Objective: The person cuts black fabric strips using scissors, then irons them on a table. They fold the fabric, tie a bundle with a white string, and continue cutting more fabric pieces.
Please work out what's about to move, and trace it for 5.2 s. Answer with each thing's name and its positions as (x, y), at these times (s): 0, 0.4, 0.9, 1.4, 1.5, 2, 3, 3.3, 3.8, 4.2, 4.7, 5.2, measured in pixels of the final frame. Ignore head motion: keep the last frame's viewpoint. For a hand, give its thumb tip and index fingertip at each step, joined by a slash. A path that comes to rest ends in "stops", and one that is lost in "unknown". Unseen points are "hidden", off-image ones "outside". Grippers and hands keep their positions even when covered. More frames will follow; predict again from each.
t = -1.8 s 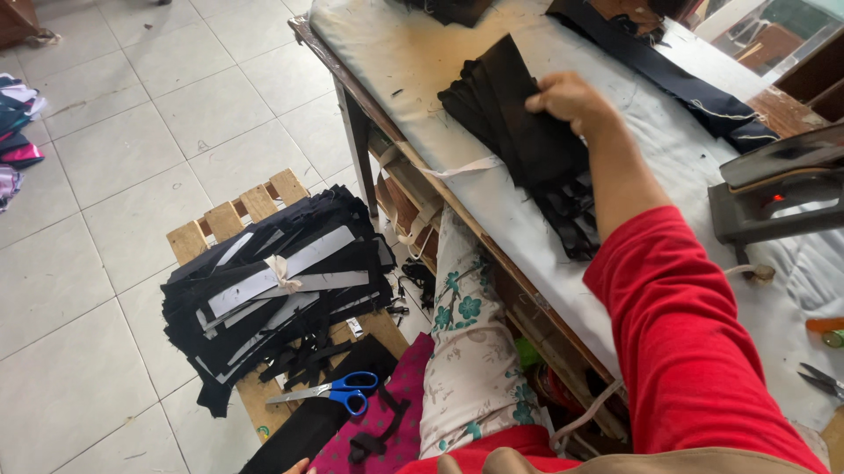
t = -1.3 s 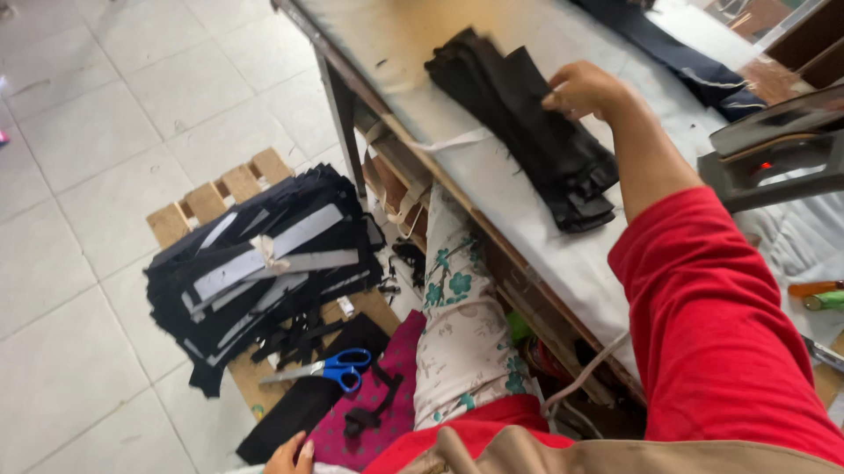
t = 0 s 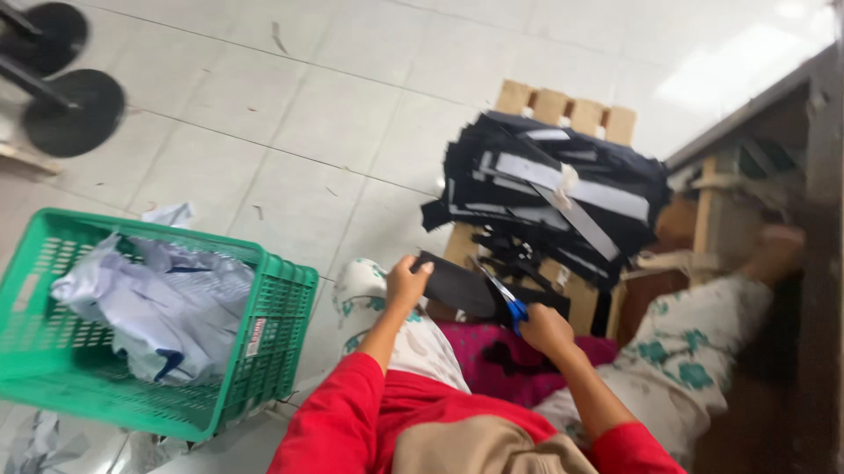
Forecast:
blue-handled scissors: (509, 302) (573, 288) (640, 294) (683, 266) (660, 256) (631, 264) (577, 362) (566, 354) (563, 351) (560, 358) stops
black fabric strip with white interfacing: (462, 288) (522, 307) (575, 311) (605, 295) (594, 293) (520, 259) (536, 252) (536, 260) (535, 262) (532, 270) (530, 277) (530, 285)
left hand: (436, 271)/(425, 268) (523, 286)/(520, 280) (556, 343)/(555, 335) (550, 307)/(555, 288) (551, 297)/(561, 295) (493, 255)/(503, 251) (551, 264)/(546, 255) (551, 277)/(544, 266) (548, 280)/(543, 268) (546, 286)/(539, 273) (550, 294)/(544, 282) (553, 304)/(544, 290)
right hand: (523, 336)/(528, 329) (576, 307)/(555, 313) (593, 316)/(589, 301) (620, 296)/(622, 294) (615, 291)/(616, 285) (588, 303)/(587, 289) (543, 414)/(533, 392) (536, 403)/(526, 387) (530, 396)/(526, 391) (525, 397)/(527, 403) (525, 394)/(530, 411) (523, 391)/(530, 414)

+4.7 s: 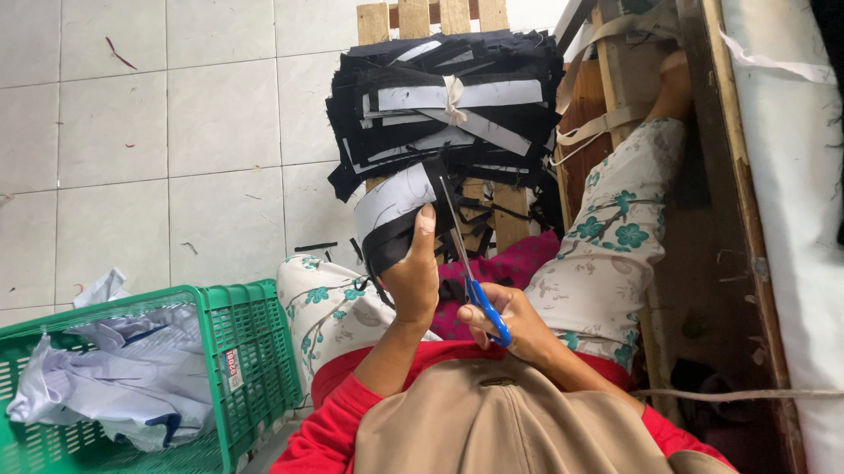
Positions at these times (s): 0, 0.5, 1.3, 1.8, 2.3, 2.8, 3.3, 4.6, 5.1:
blue-handled scissors: (470, 276) (473, 276) (478, 272) (479, 273) (525, 195) (547, 180) (557, 146) (461, 251) (463, 253)
black fabric strip with white interfacing: (394, 215) (404, 220) (413, 225) (416, 227) (425, 227) (420, 201) (480, 182) (387, 185) (393, 191)
left hand: (433, 219)/(424, 209) (444, 226)/(431, 216) (457, 234)/(444, 225) (458, 240)/(447, 230) (403, 215)/(397, 220) (412, 181)/(411, 204) (451, 246)/(482, 266) (400, 191)/(406, 188) (423, 208)/(413, 198)
right hand: (458, 319)/(470, 331) (458, 317)/(473, 333) (461, 311)/(478, 329) (465, 309)/(480, 331) (475, 250)/(495, 233) (499, 228)/(506, 214) (486, 182)/(508, 171) (456, 297)/(456, 296) (454, 296)/(458, 300)

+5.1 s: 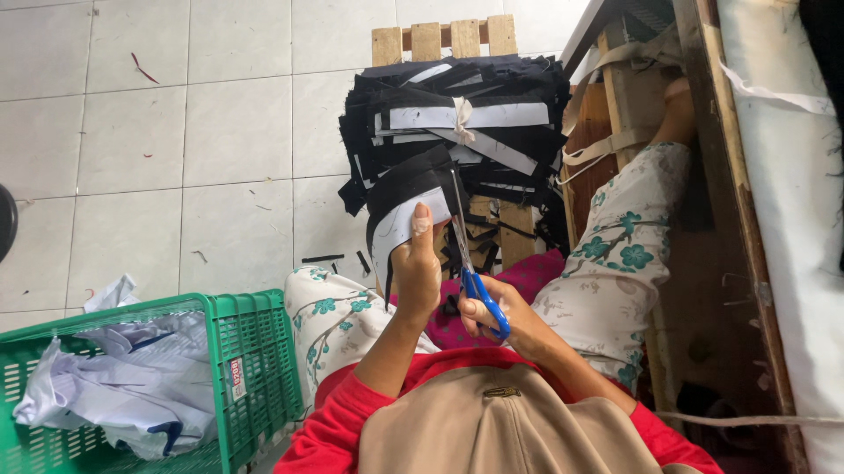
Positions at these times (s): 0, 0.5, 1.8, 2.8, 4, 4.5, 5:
blue-handled scissors: (468, 269) (469, 282) (480, 278) (484, 280) (467, 265) (476, 255) (481, 156)
black fabric strip with white interfacing: (402, 207) (401, 212) (426, 227) (427, 241) (388, 216) (399, 223) (413, 245)
left hand: (430, 224)/(421, 214) (442, 232)/(427, 217) (466, 252)/(447, 230) (468, 273)/(450, 244) (441, 240)/(423, 217) (448, 247)/(424, 221) (413, 279)/(397, 267)
right hand: (459, 311)/(463, 316) (458, 323)/(470, 332) (465, 316)/(480, 330) (471, 320)/(478, 334) (470, 319)/(452, 315) (465, 293)/(465, 311) (464, 201)/(476, 200)

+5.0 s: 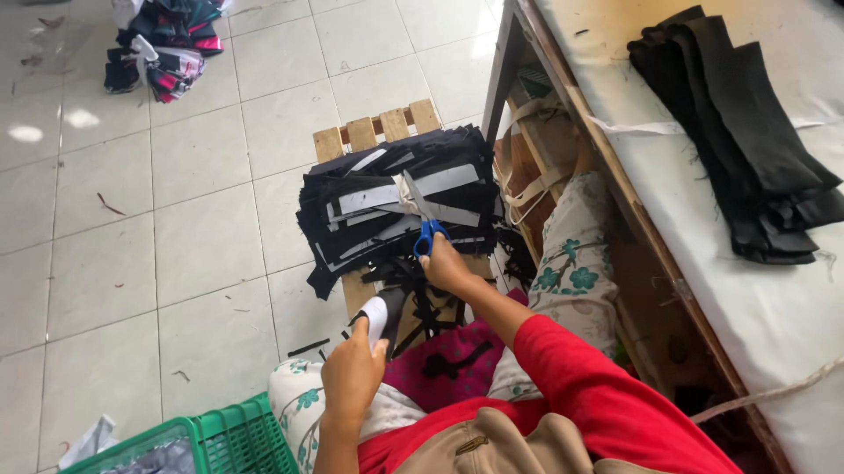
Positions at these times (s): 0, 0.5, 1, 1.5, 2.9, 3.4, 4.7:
blue-handled scissors: (427, 220) (406, 221) stops
black fabric strip with white interfacing: (380, 316) (392, 300) (404, 266) (402, 304) (395, 284) (380, 299) (376, 325)
left hand: (386, 349)/(369, 340) (377, 308)/(376, 293) (365, 284)/(364, 276) (369, 283)/(370, 290) (400, 301)/(393, 304) (383, 296)/(369, 282) (357, 302)/(344, 286)
right hand: (422, 263)/(432, 259) (400, 316)/(392, 311) (414, 268)/(413, 263) (410, 298)/(419, 298) (395, 265)/(397, 264) (396, 314)/(392, 308) (417, 377)/(397, 360)

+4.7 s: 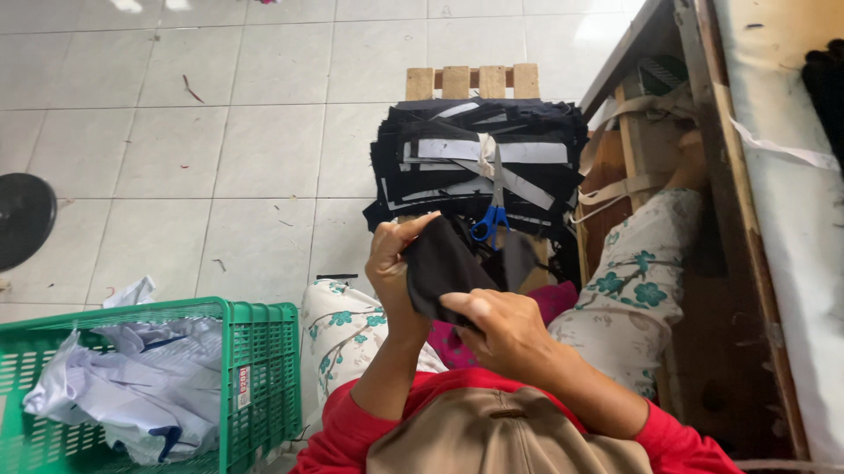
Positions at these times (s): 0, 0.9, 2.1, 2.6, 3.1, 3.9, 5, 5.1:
black fabric strip with white interfacing: (446, 270) (502, 215) (514, 203) (507, 227) (506, 237) (502, 227) (474, 243) (475, 249)
left hand: (440, 241)/(431, 222) (483, 283)/(478, 248) (507, 209)/(512, 180) (496, 215)/(501, 183) (481, 202)/(494, 207) (513, 241)/(507, 226) (457, 218)/(468, 209) (440, 205)/(458, 200)
right hand: (464, 332)/(451, 310) (523, 236)/(520, 218) (527, 210)/(532, 193) (535, 201)/(525, 185) (510, 193)/(510, 207) (509, 173)/(510, 196) (489, 236)/(485, 232) (494, 245)/(491, 240)

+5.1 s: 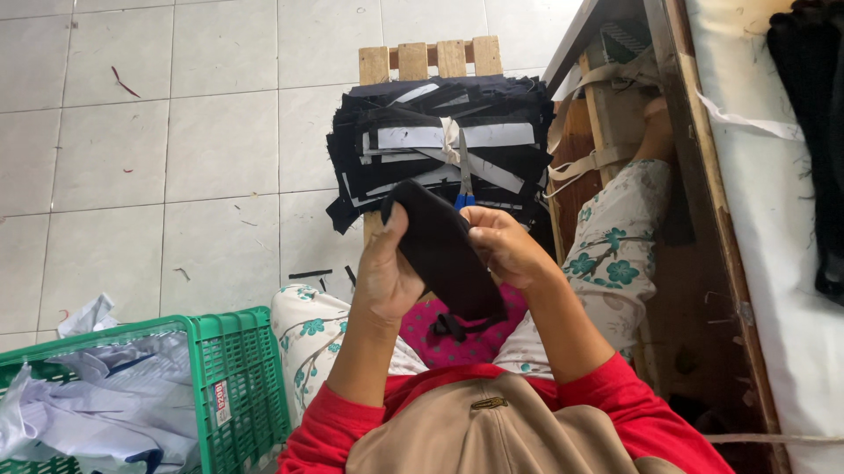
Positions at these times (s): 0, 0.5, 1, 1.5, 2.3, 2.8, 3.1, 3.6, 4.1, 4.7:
black fabric strip with white interfacing: (442, 253) (430, 215) (432, 224) (430, 236) (461, 248) (464, 282) (547, 281) outside outside outside
left hand: (399, 212)/(417, 205) (436, 224)/(453, 210) (454, 238)/(405, 203) (396, 212)/(394, 210) (362, 258)/(366, 245) (371, 281)/(367, 283) (399, 302)/(394, 279) (376, 290)/(379, 280) (375, 287)/(377, 278) (363, 302)/(367, 291)
right hand: (462, 244)/(459, 239) (468, 221)/(462, 200) (474, 229)/(466, 235) (473, 256)/(469, 255) (551, 244)/(543, 227) (569, 296)/(545, 295) (608, 292)/(575, 290) outside outside outside

